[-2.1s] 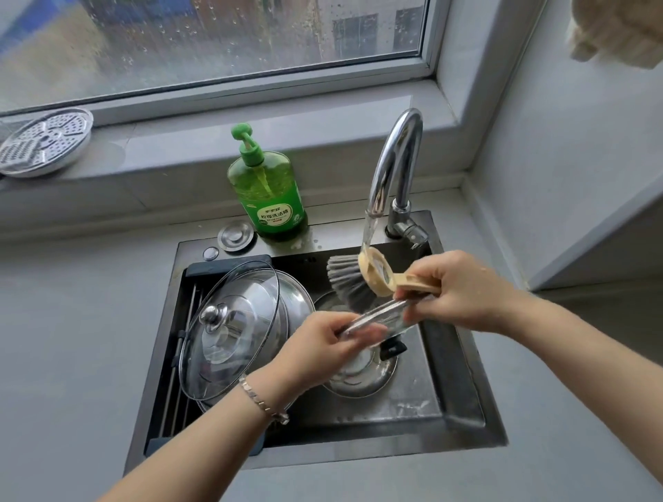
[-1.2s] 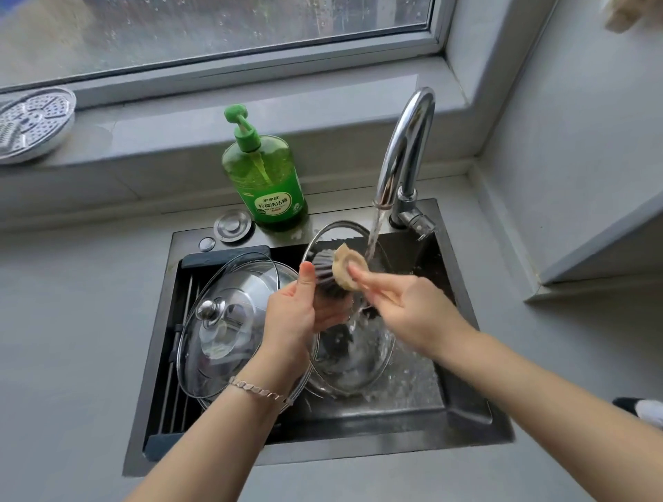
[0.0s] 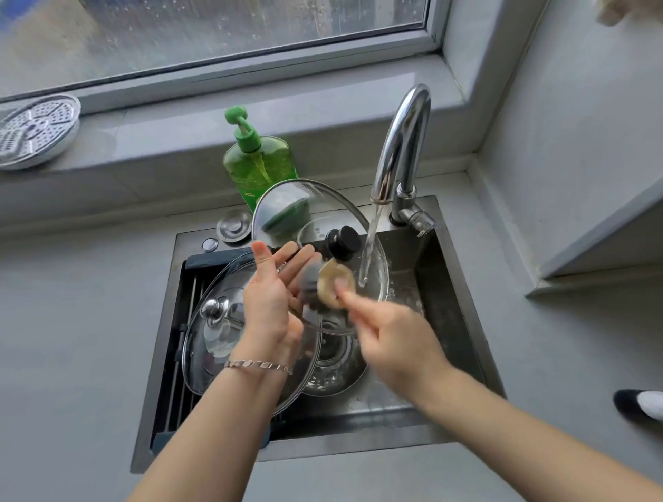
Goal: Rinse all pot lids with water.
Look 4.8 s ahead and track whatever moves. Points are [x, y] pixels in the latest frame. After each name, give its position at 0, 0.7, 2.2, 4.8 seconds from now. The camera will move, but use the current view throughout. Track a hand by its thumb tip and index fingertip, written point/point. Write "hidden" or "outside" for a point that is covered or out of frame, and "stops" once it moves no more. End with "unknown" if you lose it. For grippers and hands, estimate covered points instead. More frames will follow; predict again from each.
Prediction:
dish brush with beige handle: [334, 285] [371, 295] [402, 299] [408, 335]
small glass lid with black knob: [321, 257] [306, 263] [288, 311] [213, 308]
steel lid with glass center and dark knob: [329, 357] [329, 357] [329, 357] [330, 340]
left hand: [259, 238]/[300, 245] [230, 252]/[279, 253] [267, 262]/[256, 297] [332, 387]/[338, 383]
right hand: [352, 309]/[330, 275] [382, 318]/[364, 293] [394, 326]/[393, 328] [415, 359]/[408, 361]

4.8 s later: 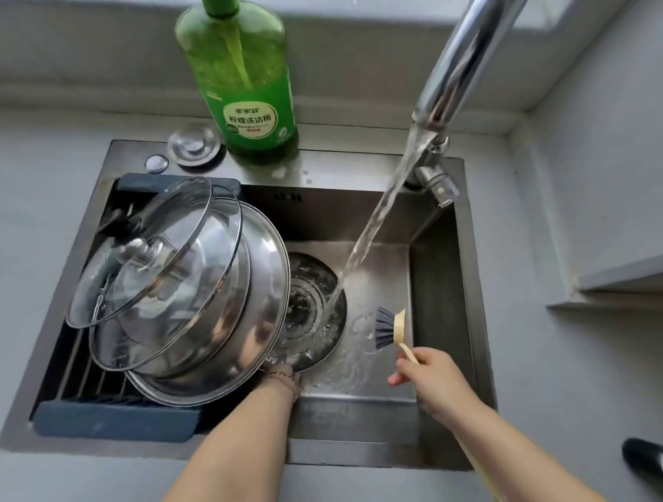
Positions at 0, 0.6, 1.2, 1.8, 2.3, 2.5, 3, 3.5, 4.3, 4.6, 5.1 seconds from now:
dish brush with beige handle: [397, 329] [434, 319] [526, 252] [380, 294] [309, 284] [328, 218] [323, 191] [362, 350] [492, 265] [444, 282] [470, 262]
steel lid with glass center and dark knob: [297, 312] [337, 315] [423, 350] [330, 304] [334, 296] [344, 306] [347, 300] [331, 251] [421, 356] [435, 375] [352, 315]
left hand: [290, 366]/[298, 364] [326, 350]/[335, 350] [354, 419]/[382, 417] [263, 389]/[271, 318] [256, 384]/[270, 305] [262, 391]/[276, 314] [270, 371]/[277, 319] [253, 330]/[261, 273] [337, 297]/[309, 265] [450, 373]/[398, 382] [335, 250]/[350, 310]
right hand: [399, 360]/[391, 361] [436, 349]/[426, 350] [550, 281]/[546, 319] [402, 320]/[373, 302] [339, 319]/[302, 291] [355, 252]/[324, 232] [337, 233]/[317, 199] [393, 381]/[355, 372] [476, 360]/[508, 359] [483, 368]/[500, 361] [477, 300]/[477, 263]

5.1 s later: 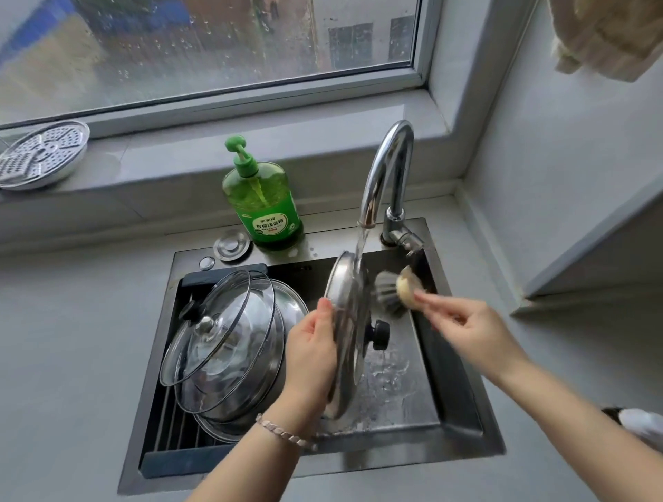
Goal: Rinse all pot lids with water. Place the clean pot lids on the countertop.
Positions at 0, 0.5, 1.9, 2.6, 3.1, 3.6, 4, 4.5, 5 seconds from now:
dish brush with beige handle: [406, 290] [363, 274] [342, 273] [365, 330] [361, 295] [405, 297] [392, 233] [377, 223] [425, 293]
steel lid with glass center and dark knob: [350, 334] [338, 314] [336, 313] [290, 292] [256, 310] [277, 330] [291, 320] [294, 317] [351, 331]
left hand: [331, 296]/[348, 332] [322, 265]/[330, 317] [317, 287]/[303, 285] [274, 270]/[266, 273] [245, 289]/[232, 283] [277, 297]/[262, 293] [294, 287]/[282, 281] [300, 288]/[292, 282] [373, 315]/[362, 325]
right hand: [418, 311]/[407, 290] [378, 291]/[365, 273] [355, 293]/[338, 281] [382, 355]/[369, 335] [356, 309]/[349, 306] [431, 316]/[422, 287] [397, 243]/[394, 258] [378, 232]/[376, 251] [435, 308]/[438, 329]

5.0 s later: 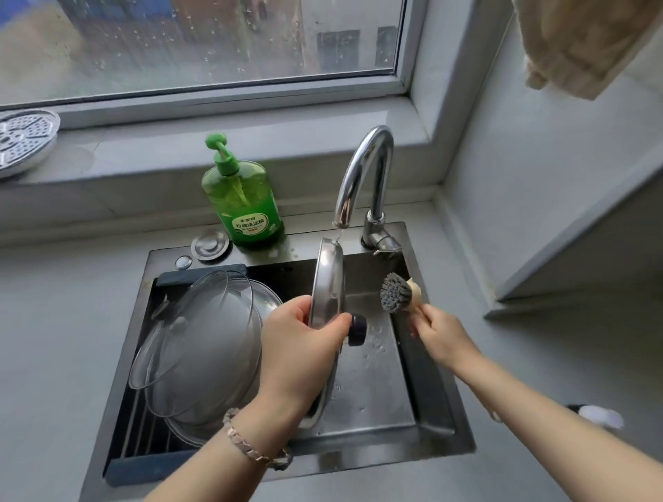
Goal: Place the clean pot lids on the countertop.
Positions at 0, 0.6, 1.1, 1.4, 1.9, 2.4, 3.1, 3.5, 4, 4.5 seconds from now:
dish brush with beige handle: [402, 295] [460, 301] [453, 304] stops
small glass lid with black knob: [174, 329] [174, 329] [174, 329] [174, 329] [176, 329] [161, 325] outside outside outside outside
steel lid with glass center and dark knob: [327, 331] [317, 350] [315, 347] [320, 362] [320, 370] [269, 368] [39, 392] outside outside outside
left hand: [349, 315]/[338, 325] [334, 327]/[325, 338] [323, 323]/[318, 325] [281, 322]/[288, 337] [166, 305]/[161, 284] [146, 303]/[148, 303] outside outside outside outside
right hand: [411, 310]/[414, 330] [471, 319]/[471, 325] [348, 324]/[350, 316] [334, 322]/[344, 324] [308, 327]/[318, 331] [252, 323]/[256, 341] outside outside outside outside

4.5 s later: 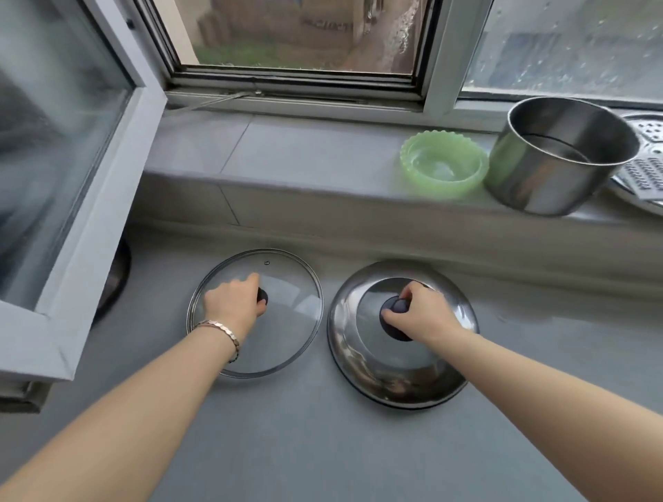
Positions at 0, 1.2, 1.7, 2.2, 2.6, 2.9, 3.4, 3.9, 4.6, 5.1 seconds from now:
large glass lid with steel knob: outside outside outside outside outside outside outside outside [217, 483] [234, 435]
steel lid with white knob: outside outside outside outside outside outside outside outside outside [357, 468]
left hand: [259, 290]/[249, 281] outside outside outside outside outside outside outside [224, 473]/[219, 452] [400, 468]/[396, 448]
right hand: [384, 308]/[400, 301] outside outside outside outside outside outside outside outside/[398, 490] outside

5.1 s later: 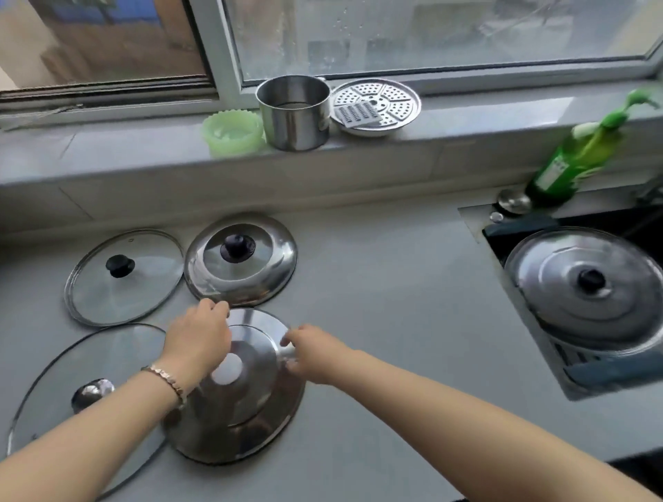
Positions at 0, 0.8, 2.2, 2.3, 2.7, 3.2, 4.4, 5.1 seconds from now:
large steel lid with black knob: [588, 290] outside outside outside outside outside [91, 287] [114, 286]
glass lid with looped metal knob: hidden hidden [581, 289] [585, 288] [656, 264] [648, 249] [303, 301] [303, 299]
left hand: [219, 319]/[222, 314] [613, 279]/[588, 264] [533, 230]/[529, 234] [532, 233]/[530, 236] [513, 247]/[525, 248] [481, 241]/[488, 242] [168, 300]/[164, 293] [185, 311]/[181, 285]
right hand: [288, 356]/[283, 338] outside/[653, 276] [564, 283]/[556, 282] [568, 280]/[556, 280] [622, 259]/[614, 264] [614, 228]/[602, 229] [317, 280]/[308, 285] [306, 296]/[310, 269]

